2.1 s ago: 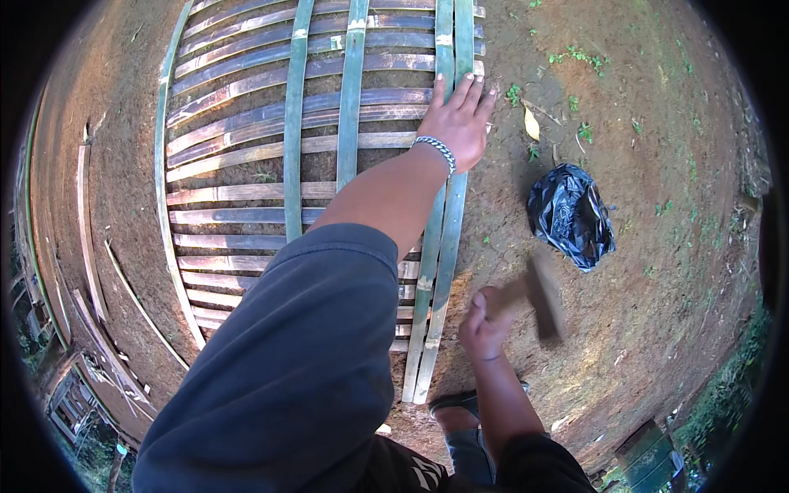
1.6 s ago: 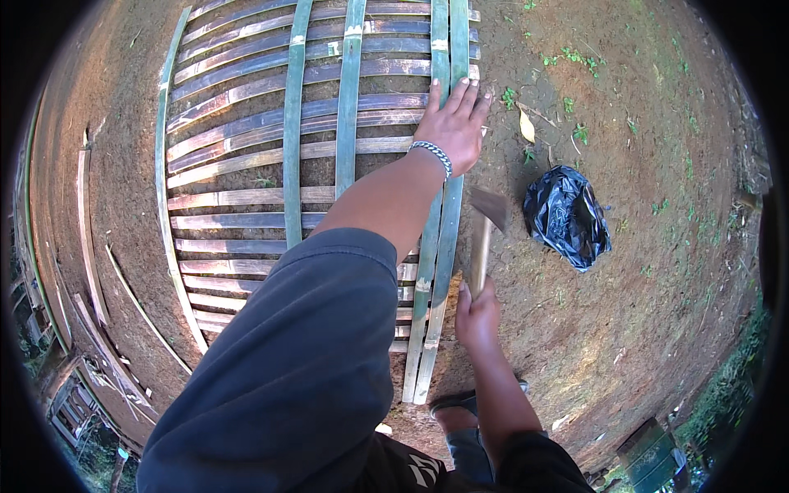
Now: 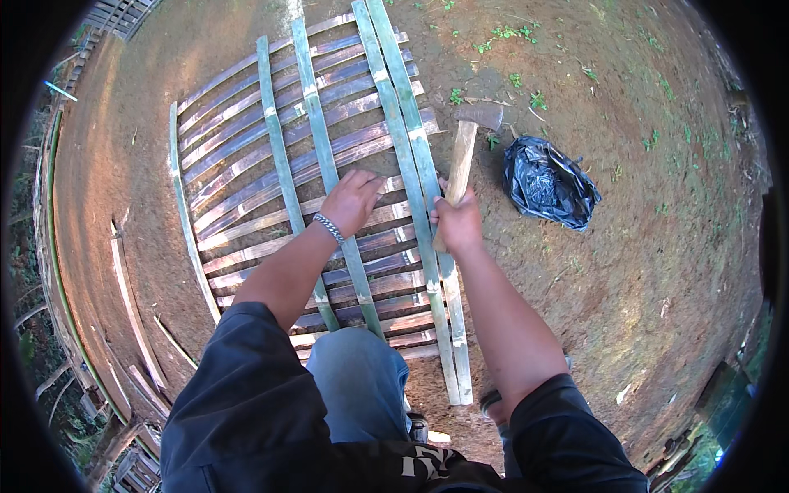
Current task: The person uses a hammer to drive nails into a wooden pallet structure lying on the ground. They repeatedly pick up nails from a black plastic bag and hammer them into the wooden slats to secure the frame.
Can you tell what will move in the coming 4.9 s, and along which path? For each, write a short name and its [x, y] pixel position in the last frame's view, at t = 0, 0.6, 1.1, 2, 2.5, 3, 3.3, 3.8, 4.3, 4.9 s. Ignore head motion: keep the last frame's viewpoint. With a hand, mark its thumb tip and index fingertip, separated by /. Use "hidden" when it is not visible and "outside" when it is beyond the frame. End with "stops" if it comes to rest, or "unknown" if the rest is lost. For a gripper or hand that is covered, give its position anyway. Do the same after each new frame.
hatchet with wooden handle: [464, 160] [465, 163] [460, 164] [538, 273] [508, 277] [503, 276] [500, 276] [534, 275] [535, 275] [548, 270]
pale bamboo slat: [276, 218] [278, 218] [278, 225] [292, 221] [280, 224] stops
left hand: [374, 197]/[383, 181] [376, 199]/[385, 185] [378, 201]/[385, 188] [394, 192]/[393, 168] [375, 198]/[379, 181] [375, 198]/[381, 182] [375, 198]/[381, 181] [512, 217]/[521, 210] [524, 180]/[524, 180] [496, 222]/[493, 219]
right hand: [436, 197]/[446, 184] [437, 200]/[446, 189] [435, 201]/[442, 187] [490, 307]/[510, 287] [475, 315]/[484, 295] [471, 316]/[483, 297] [470, 317]/[481, 297] [493, 307]/[508, 290] [493, 308]/[510, 290] [501, 307]/[520, 288]

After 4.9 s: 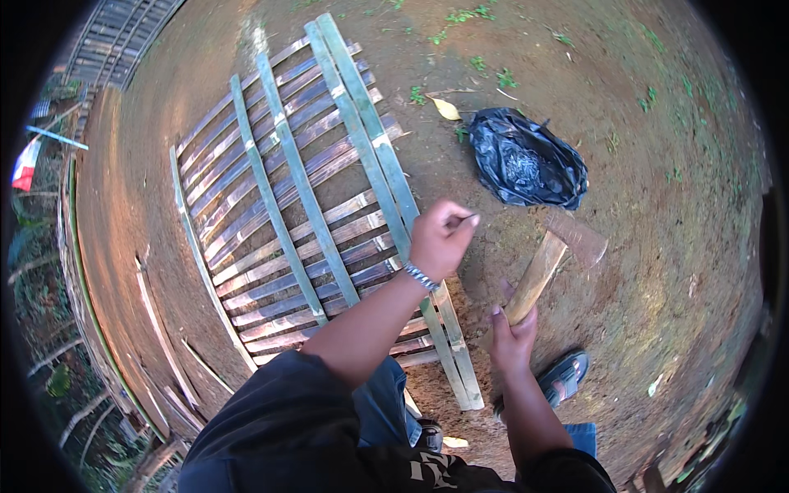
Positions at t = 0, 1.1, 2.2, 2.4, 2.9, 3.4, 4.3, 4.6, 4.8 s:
hatchet with wooden handle: [545, 261] [479, 268] [458, 213] [449, 210] [446, 210] [450, 211] [454, 211] [473, 221] [498, 252]
small metal nail: [464, 218] [407, 181] [409, 182] [408, 183] [408, 185] [408, 184] [409, 186] hidden hidden
left hand: [474, 218]/[470, 216] [406, 186]/[403, 185] [406, 187]/[404, 185] [407, 189]/[404, 186] [406, 190]/[404, 187] [407, 191]/[406, 188] [409, 192]/[407, 187] [403, 194]/[402, 183] [374, 182]/[371, 163]
right hand: [496, 307]/[516, 284] [450, 325]/[457, 301] [463, 266]/[471, 242] [461, 262]/[469, 236] [467, 256]/[470, 229] [468, 255]/[470, 226] [473, 258]/[474, 232] [482, 279]/[489, 250] [496, 309]/[507, 281]

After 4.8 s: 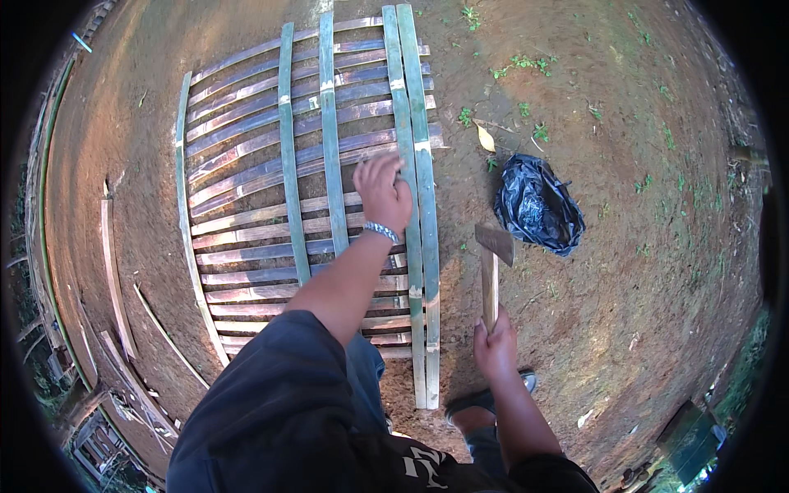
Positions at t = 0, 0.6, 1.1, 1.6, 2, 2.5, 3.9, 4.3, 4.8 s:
hatchet with wooden handle: [491, 274] [463, 253] [490, 210] [498, 227] [465, 210] [458, 212] stops
left hand: [399, 180]/[403, 162] [443, 134]/[441, 104] [444, 132]/[445, 104] unknown
right hand: [479, 322]/[492, 299] [459, 303]/[469, 278] [466, 268]/[481, 240] [464, 268]/[480, 241] [424, 259]/[461, 238] [417, 257]/[458, 236] stops

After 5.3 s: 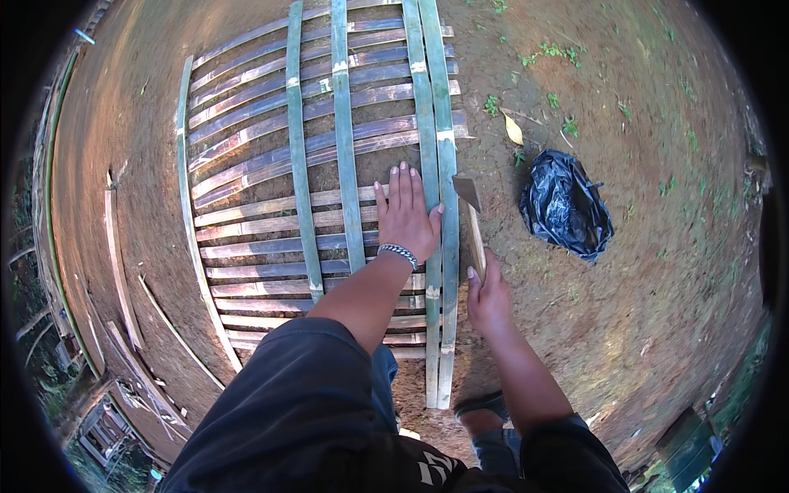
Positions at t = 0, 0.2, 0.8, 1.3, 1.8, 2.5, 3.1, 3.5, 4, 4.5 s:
hatchet with wooden handle: [473, 227] [490, 213] [490, 216] [538, 224] [478, 219] [512, 217] [483, 270] [474, 269] [455, 309] hidden
right hand: [472, 271]/[484, 248] [484, 266]/[499, 238] [489, 267]/[503, 242] [495, 270]/[515, 245] [478, 266]/[488, 247] [485, 260]/[497, 248] [447, 304]/[453, 299] [438, 300]/[441, 298] stops

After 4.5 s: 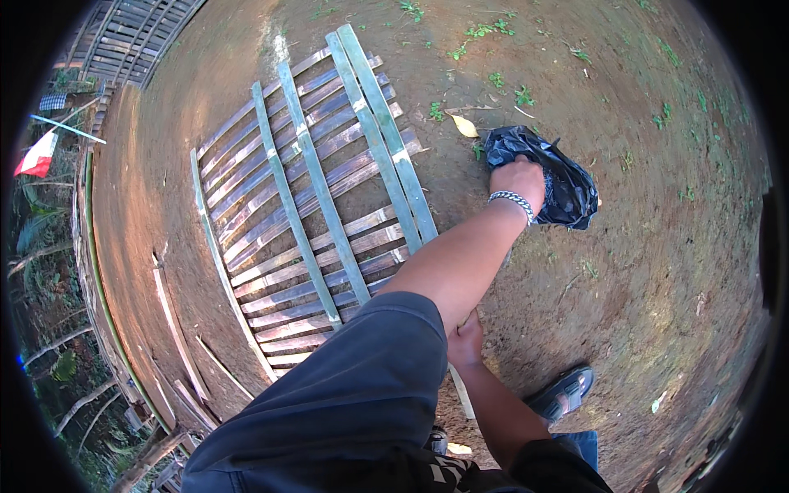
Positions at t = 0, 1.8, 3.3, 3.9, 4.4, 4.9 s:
hatchet with wooden handle: hidden [453, 140] [451, 161] [451, 161] [469, 178] [455, 182]
small metal nail: hidden hidden hidden hidden [356, 220] [419, 238]
left hand: [528, 182]/[528, 179] [361, 201]/[358, 198] [360, 212]/[357, 211] [360, 212]/[356, 212] [370, 217]/[365, 216] [417, 241]/[408, 227]
right hand: [448, 314]/[457, 304] [429, 179]/[438, 169] [425, 195]/[436, 183] [425, 198]/[437, 186] [431, 213]/[447, 201] [424, 233]/[438, 216]

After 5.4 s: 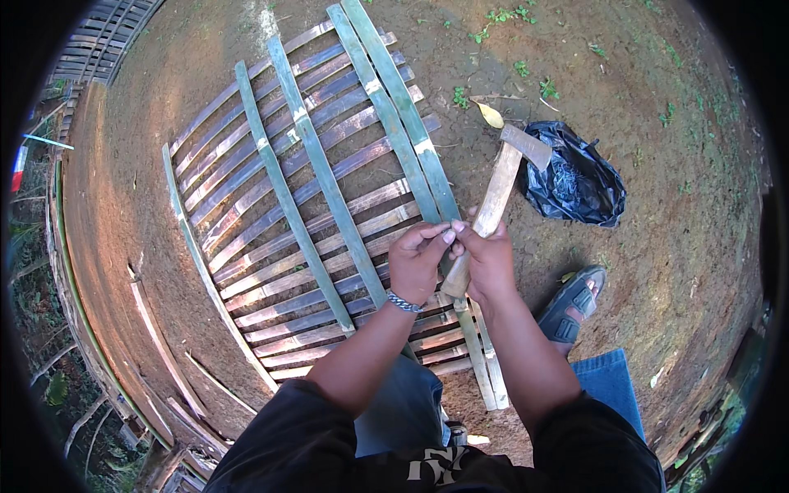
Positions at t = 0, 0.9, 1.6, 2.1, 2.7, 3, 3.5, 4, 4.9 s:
hatchet with wooden handle: [501, 189] [508, 182] [486, 166] [488, 200] [485, 200] [491, 204] [501, 200] [494, 193] [498, 208]
small metal nail: [450, 229] [435, 179] [438, 175] [438, 175] [438, 174] [439, 173] [439, 174] [441, 173] hidden
left hand: [449, 235]/[450, 226] [432, 180]/[427, 179] [437, 178]/[434, 175] [436, 178]/[433, 176] [437, 179]/[434, 177] [438, 178]/[435, 178] [438, 178]/[435, 176] [438, 178]/[436, 176] [435, 109]/[423, 77]
right hand: [455, 224]/[470, 211] [460, 222]/[477, 210] [474, 221]/[484, 206] [507, 248]/[509, 218] [507, 243]/[507, 213] [510, 245]/[509, 217] stops

